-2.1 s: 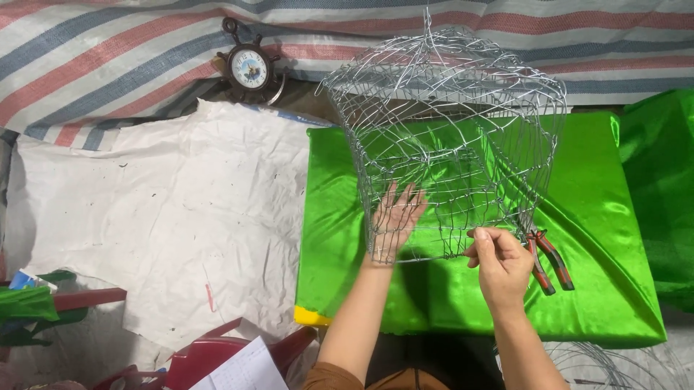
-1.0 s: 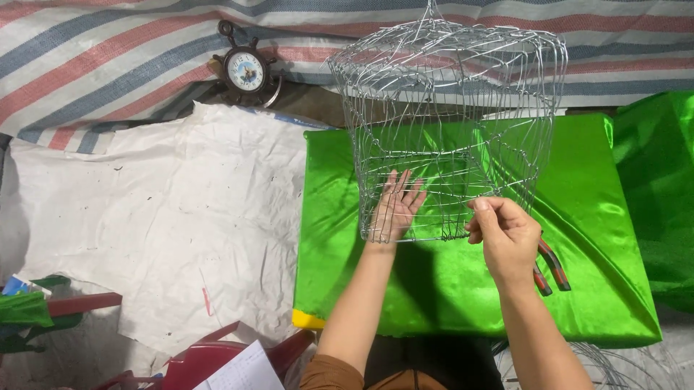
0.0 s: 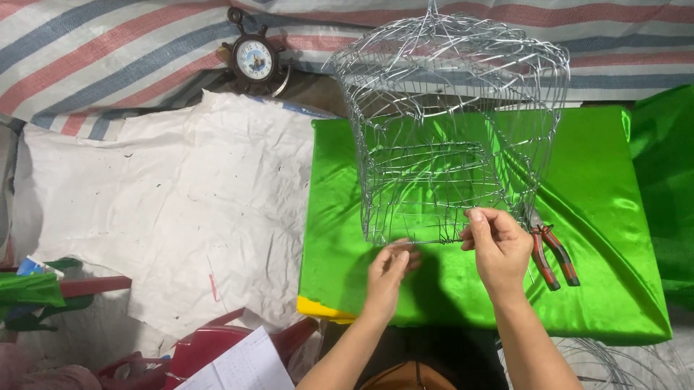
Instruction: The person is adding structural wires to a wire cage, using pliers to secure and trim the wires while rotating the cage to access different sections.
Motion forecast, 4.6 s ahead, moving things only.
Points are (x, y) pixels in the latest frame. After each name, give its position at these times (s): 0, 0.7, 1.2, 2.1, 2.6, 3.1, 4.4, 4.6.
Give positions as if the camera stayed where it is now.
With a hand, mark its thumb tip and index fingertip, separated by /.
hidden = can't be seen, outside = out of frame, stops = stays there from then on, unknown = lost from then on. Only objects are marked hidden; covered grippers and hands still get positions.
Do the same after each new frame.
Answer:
silver wire cage: (448, 130) (445, 146) (444, 157) (445, 166) (446, 144) (451, 129) (445, 127) (439, 134)
left hand: (408, 253)/(410, 243) (415, 256)/(409, 241) (413, 266)/(412, 259) (344, 268)/(345, 255) (342, 242)/(341, 223) (359, 235)/(353, 179) (368, 205)/(366, 215) (364, 210)/(359, 225)
right hand: (475, 213)/(467, 212) (466, 240)/(460, 240) (461, 259)/(456, 259) (461, 275)/(455, 276) (466, 251)/(464, 244) (472, 211)/(470, 201) (464, 115)/(477, 139) (445, 124)/(460, 136)

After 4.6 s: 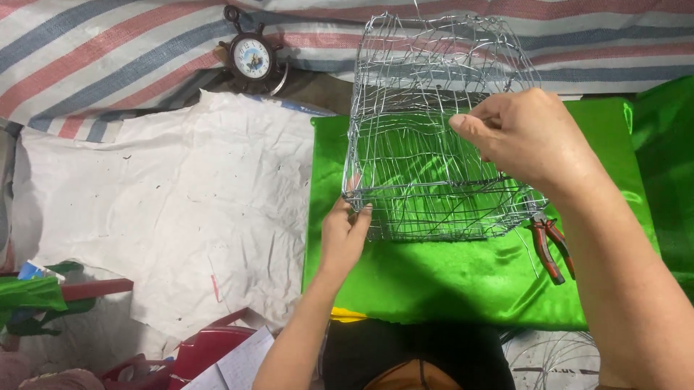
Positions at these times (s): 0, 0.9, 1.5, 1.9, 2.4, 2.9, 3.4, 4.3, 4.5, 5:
silver wire cage: (445, 130) (449, 140) (447, 145) (447, 143) (457, 142) (450, 144) (447, 142) stops
left hand: (369, 209)/(363, 224) (371, 223)/(369, 241) (391, 247)/(370, 220) (402, 236)/(398, 214) (419, 232)/(419, 219) (402, 231)/(393, 211) (430, 235)/(414, 208) (396, 252)/(398, 226) (380, 262)/(385, 247) (411, 272)/(396, 240)
right hand: (453, 120)/(467, 132) (452, 144)/(483, 163) (498, 235)/(506, 224) (502, 226)/(561, 190) (505, 230)/(563, 199) (548, 218)/(608, 167) (525, 206)/(561, 161) stops

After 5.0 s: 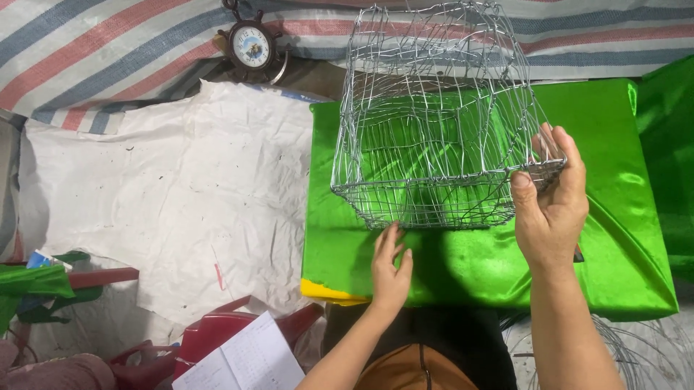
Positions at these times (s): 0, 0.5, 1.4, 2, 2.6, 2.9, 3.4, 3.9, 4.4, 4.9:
left hand: (410, 252)/(395, 221) (417, 253)/(406, 222) (446, 222)/(417, 186) (433, 217)/(412, 183) (396, 216)/(391, 197) (420, 220)/(414, 207) (457, 183)/(432, 151) (441, 185)/(430, 154) (450, 188)/(434, 158) (447, 186)/(434, 158)
right hand: (520, 174)/(560, 134) (519, 173)/(558, 132) (519, 173)/(557, 132) (519, 175)/(562, 130) (509, 197)/(556, 158) (498, 210)/(545, 173) (489, 201)/(543, 162) (502, 198)/(543, 163) (487, 184)/(559, 149) (497, 178)/(558, 144)

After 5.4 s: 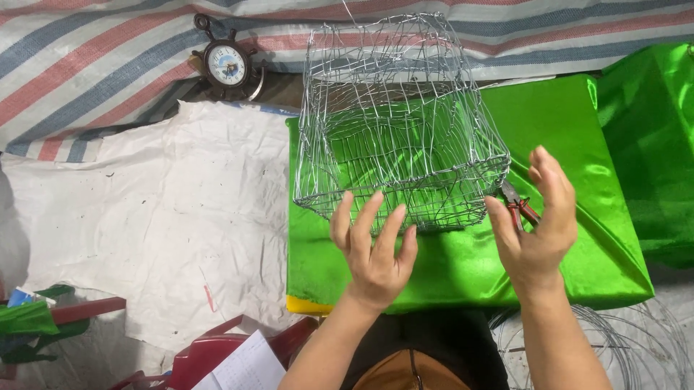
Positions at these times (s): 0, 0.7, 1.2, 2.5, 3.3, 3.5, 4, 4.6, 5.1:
left hand: (413, 226)/(402, 210) (416, 245)/(408, 221) (420, 248)/(413, 223) (433, 215)/(440, 209) (436, 216)/(446, 215) (432, 216)/(440, 214) (433, 217)/(440, 214) (427, 217)/(432, 213) (446, 266)/(457, 255)
right hand: (492, 192)/(543, 163) (459, 226)/(460, 220) (438, 230)/(439, 229) (453, 213)/(450, 213) (455, 218)/(445, 218) (452, 216)/(445, 212) (450, 213)/(451, 215) (487, 224)/(485, 216) (482, 258)/(482, 242)

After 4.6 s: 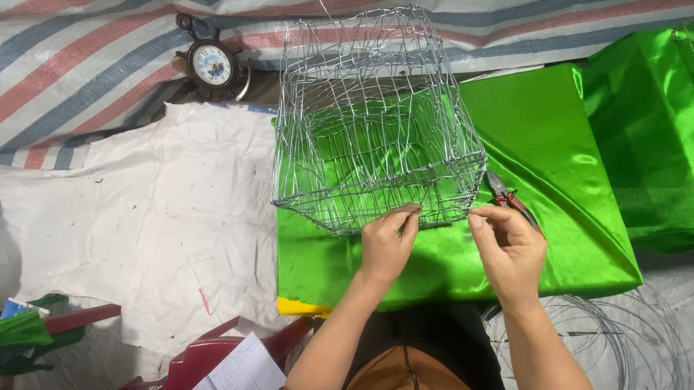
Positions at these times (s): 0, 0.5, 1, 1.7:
left hand: (414, 213)/(419, 209) (433, 262)/(444, 251) (454, 286)/(448, 256) (414, 255)/(417, 242)
right hand: (473, 218)/(472, 211) (469, 253)/(468, 237) (461, 264)/(465, 252) (446, 228)/(448, 216)

